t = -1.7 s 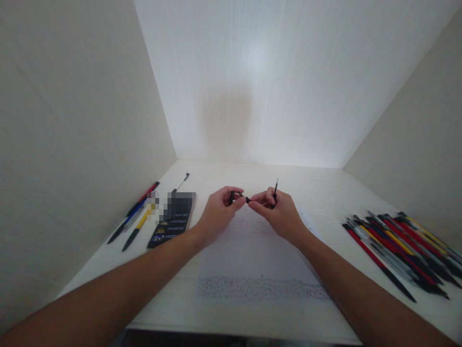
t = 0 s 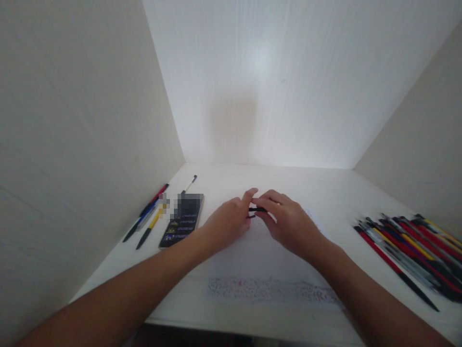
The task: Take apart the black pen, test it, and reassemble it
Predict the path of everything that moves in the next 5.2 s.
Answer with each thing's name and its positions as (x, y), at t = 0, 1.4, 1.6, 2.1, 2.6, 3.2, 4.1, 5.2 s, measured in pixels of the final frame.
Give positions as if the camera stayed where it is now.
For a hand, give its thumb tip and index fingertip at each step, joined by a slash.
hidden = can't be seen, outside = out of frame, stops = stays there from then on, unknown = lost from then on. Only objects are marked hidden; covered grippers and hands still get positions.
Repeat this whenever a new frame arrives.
black pen: (258, 209) (278, 187) (275, 190) (274, 193) (269, 194) stops
small black pen end cap: (251, 216) (249, 207) (248, 206) (241, 203) (234, 200) (233, 199) stops
left hand: (247, 218)/(257, 191) (249, 202)/(250, 195) (249, 203)/(249, 195) (244, 202)/(249, 201) (251, 203)/(249, 204) (243, 192)/(246, 209) (248, 197)/(247, 199) (245, 195)/(244, 204)
right hand: (261, 212)/(252, 206) (279, 187)/(288, 182) (278, 190)/(286, 184) (276, 193)/(283, 187) (277, 189)/(279, 190) (276, 197)/(276, 192) (280, 188)/(276, 205) (282, 186)/(284, 204)

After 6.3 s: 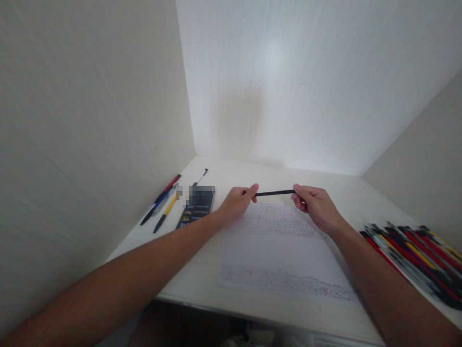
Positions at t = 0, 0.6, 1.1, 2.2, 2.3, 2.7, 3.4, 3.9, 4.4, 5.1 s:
black pen: (277, 193) (278, 194) (279, 193) (297, 195) (296, 194) (295, 192) (296, 190) (291, 193) (288, 197) (288, 191)
small black pen end cap: (243, 193) (247, 195) (248, 195) (256, 203) (255, 202) (256, 202) (266, 199) (269, 205) (269, 209) (271, 204)
left hand: (258, 185)/(255, 204) (264, 199)/(257, 201) (263, 189)/(256, 208) (275, 200)/(263, 211) (276, 202)/(261, 212) (270, 203)/(267, 209) (272, 205)/(270, 198) (278, 213)/(279, 213) (276, 213)/(282, 210) (276, 211)/(280, 208)
right hand: (295, 186)/(295, 201) (295, 185)/(297, 201) (295, 185)/(298, 201) (281, 200)/(279, 199) (278, 201)/(275, 200) (282, 194)/(279, 196) (283, 191)/(282, 196) (280, 195)/(278, 201) (276, 203)/(273, 207) (275, 200)/(276, 192)

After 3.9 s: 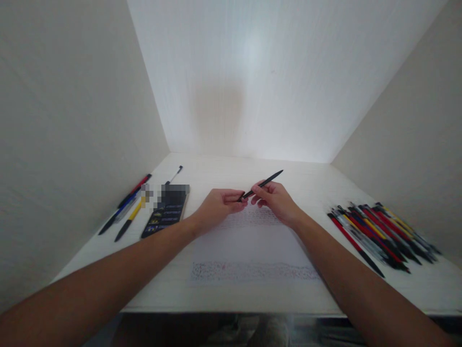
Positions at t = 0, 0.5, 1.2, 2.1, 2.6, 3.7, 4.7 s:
black pen: (263, 184) (260, 188) (259, 182) (316, 231) (307, 262) (315, 283) (286, 224)
left hand: (249, 205)/(251, 205) (248, 205)/(254, 201) (248, 203)/(252, 199) (234, 204)/(243, 209) (259, 249)/(241, 226) (258, 258)/(239, 228) (260, 259)/(239, 230)
right hand: (252, 187)/(251, 193) (248, 195)/(247, 199) (247, 192)/(249, 184) (300, 221)/(293, 231) (282, 255)/(271, 257) (277, 281)/(280, 294) (267, 226)/(265, 230)

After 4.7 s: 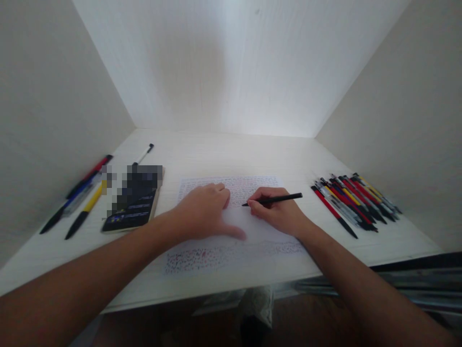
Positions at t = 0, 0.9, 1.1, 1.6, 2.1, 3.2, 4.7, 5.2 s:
black pen: (273, 200) (273, 199) (273, 199) (273, 200) (274, 198) (275, 199) (262, 188) (268, 185)
left hand: (246, 238)/(224, 210) (245, 238)/(223, 211) (245, 238)/(223, 211) (245, 238)/(224, 211) (245, 238)/(224, 212) (244, 238)/(224, 213) (250, 216)/(257, 189) (246, 211)/(254, 185)
right hand: (253, 204)/(250, 208) (251, 203)/(250, 208) (252, 203)/(250, 207) (252, 203)/(251, 208) (253, 203)/(252, 209) (255, 203)/(254, 209) (257, 194)/(263, 165) (262, 191)/(264, 167)

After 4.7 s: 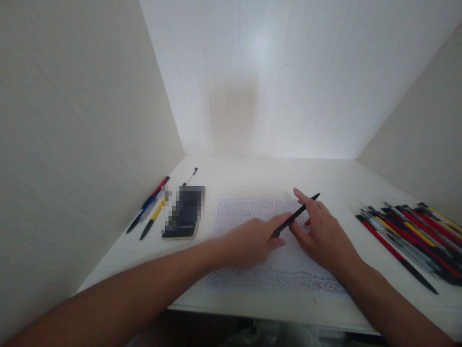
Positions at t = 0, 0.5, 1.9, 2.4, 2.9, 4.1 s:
black pen: (296, 214) (302, 210) (304, 232) (305, 222) (301, 244) hidden
left hand: (284, 242)/(290, 214) (280, 236)/(287, 209) (304, 280)/(300, 257) (286, 248)/(296, 239) (289, 275)/(304, 257) (281, 256)/(286, 241)
right hand: (291, 219)/(296, 191) (295, 216)/(297, 193) (291, 222)/(299, 229) (295, 215)/(300, 219) (294, 250)/(296, 246) (396, 253)/(384, 255)

